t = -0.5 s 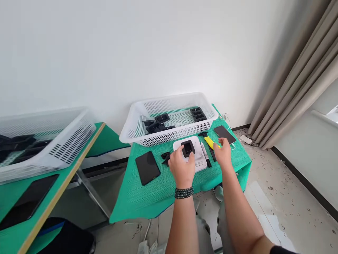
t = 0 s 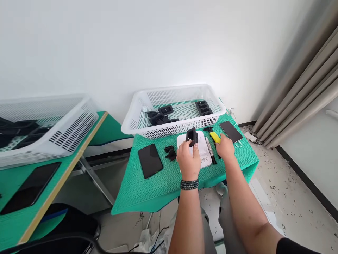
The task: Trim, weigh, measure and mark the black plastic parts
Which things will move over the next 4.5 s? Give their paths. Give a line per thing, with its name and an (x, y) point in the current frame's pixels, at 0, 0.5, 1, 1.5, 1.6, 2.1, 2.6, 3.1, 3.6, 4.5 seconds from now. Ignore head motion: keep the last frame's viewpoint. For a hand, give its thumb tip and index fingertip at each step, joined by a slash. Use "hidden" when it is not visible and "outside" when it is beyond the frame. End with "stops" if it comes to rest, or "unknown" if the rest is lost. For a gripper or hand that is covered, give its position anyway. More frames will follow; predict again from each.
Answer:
black plastic rectangular part: (192, 136) (195, 140) (195, 151) (200, 152) (200, 153) (205, 159) (201, 156) (191, 155) (191, 155) (197, 157)
yellow utility knife: (215, 138) (215, 138) (210, 155) (215, 148) (213, 148) (211, 145) (208, 147) (203, 151) (210, 149) (211, 147)
left hand: (195, 143)/(194, 141) (192, 146)/(193, 144) (194, 161)/(192, 157) (197, 162)/(196, 158) (198, 163)/(197, 159) (212, 167)/(210, 159) (200, 159)/(200, 152) (199, 160)/(197, 150) (191, 158)/(191, 150) (195, 160)/(195, 152)
right hand: (218, 143)/(219, 135) (222, 137)/(219, 139) (216, 155)/(215, 157) (223, 150)/(220, 153) (222, 150)/(220, 154) (211, 158)/(212, 153) (208, 161)/(209, 153) (205, 166)/(204, 158) (214, 158)/(212, 155) (217, 153)/(216, 155)

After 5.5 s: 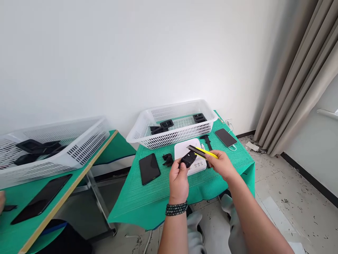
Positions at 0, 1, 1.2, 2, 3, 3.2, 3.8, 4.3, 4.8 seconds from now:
black plastic rectangular part: (189, 159) (191, 154) (189, 156) (184, 152) (181, 152) (183, 153) (186, 156) (187, 162) (177, 168)
yellow utility knife: (203, 153) (202, 142) (198, 142) (198, 146) (199, 144) (198, 146) (201, 154) (210, 153) (212, 150)
left hand: (184, 161)/(187, 159) (187, 158)/(189, 155) (181, 154)/(192, 152) (183, 151)/(186, 151) (181, 155)/(181, 151) (175, 151)/(182, 148) (178, 155)/(185, 154) (178, 165)/(182, 163) (157, 170)/(169, 163)
right hand: (203, 155)/(206, 160) (199, 149)/(202, 151) (194, 150)/(198, 152) (199, 147)/(200, 153) (201, 143)/(203, 151) (200, 145)/(203, 153) (202, 154)/(202, 159) (211, 155)/(213, 160) (211, 154)/(211, 154)

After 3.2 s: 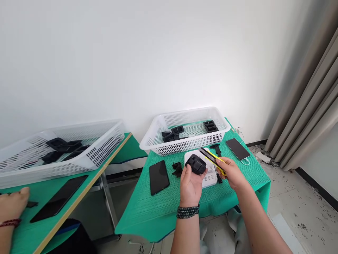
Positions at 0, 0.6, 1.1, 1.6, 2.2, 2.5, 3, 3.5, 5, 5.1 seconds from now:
black plastic rectangular part: (196, 164) (199, 169) (201, 175) (189, 180) (199, 177) (214, 174) (216, 173) (215, 173) (205, 175) (206, 174)
yellow utility knife: (213, 159) (216, 168) (225, 168) (226, 163) (224, 164) (225, 167) stops
dark grey caliper: (218, 150) (218, 150) (218, 150) (218, 150) (218, 150) (218, 150) (218, 150) (218, 150) (223, 156) (223, 156)
left hand: (189, 162)/(194, 158) (192, 168)/(198, 166) (192, 179)/(194, 175) (170, 181)/(182, 174) (191, 178)/(193, 174) (213, 181)/(213, 168) (222, 181)/(219, 170) (221, 181)/(219, 172) (203, 175)/(201, 170) (205, 175)/(203, 170)
right hand: (215, 158)/(216, 166) (217, 168)/(216, 172) (225, 170)/(227, 175) (224, 167)/(224, 166) (227, 170)/(227, 159) (218, 167)/(211, 163) (216, 168)/(213, 169) (215, 168)/(215, 176) (227, 168)/(230, 160) (226, 168)/(230, 160)

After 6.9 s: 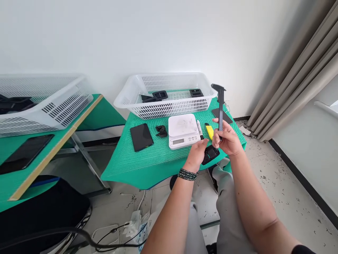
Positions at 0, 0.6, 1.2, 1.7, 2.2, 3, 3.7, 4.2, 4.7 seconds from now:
black plastic rectangular part: (210, 154) (189, 136) (184, 130) (184, 132) (184, 133) (179, 137) (168, 142) stops
dark grey caliper: (221, 109) (209, 140) (184, 150) (189, 151) (189, 152) (190, 155) (178, 168) (175, 169) (175, 169)
left hand: (208, 137)/(209, 144) (189, 140)/(188, 132) (185, 141)/(179, 138) (182, 141)/(179, 138) (183, 143)/(173, 136) (175, 139)/(165, 134) (163, 137)/(170, 134) (161, 138)/(168, 135) (161, 138)/(169, 135)
right hand: (218, 132)/(215, 123) (204, 128)/(204, 131) (179, 146)/(177, 149) (181, 136)/(185, 153) (181, 145)/(183, 153) (179, 142)/(181, 155) (167, 150)/(170, 166) (165, 153)/(168, 169) (163, 151)/(167, 170)

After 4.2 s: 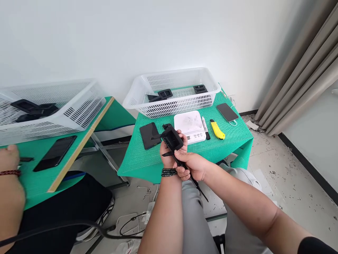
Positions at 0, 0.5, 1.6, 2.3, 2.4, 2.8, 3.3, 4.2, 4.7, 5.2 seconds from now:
black plastic rectangular part: (172, 139) (172, 140) (178, 141) (179, 141) (179, 141) (177, 139) (175, 132) stops
dark grey caliper: (182, 164) (182, 164) (196, 139) (196, 138) (197, 137) (197, 133) (199, 134) (199, 134) (201, 131) (206, 126)
left hand: (168, 135)/(174, 132) (167, 135)/(175, 131) (174, 134)/(179, 138) (175, 136)/(179, 138) (175, 135)/(179, 137) (171, 133)/(178, 133) (171, 131)/(168, 130) (174, 132)/(170, 130) (171, 131)/(168, 131) (171, 132)/(170, 131)
right hand: (172, 150)/(176, 164) (170, 147)/(175, 166) (197, 141)/(194, 144) (200, 139)/(200, 145) (199, 139)/(200, 145) (199, 135)/(202, 141) (198, 135)/(206, 142) (201, 138)/(204, 143) (203, 135)/(206, 141) (205, 128)/(205, 132)

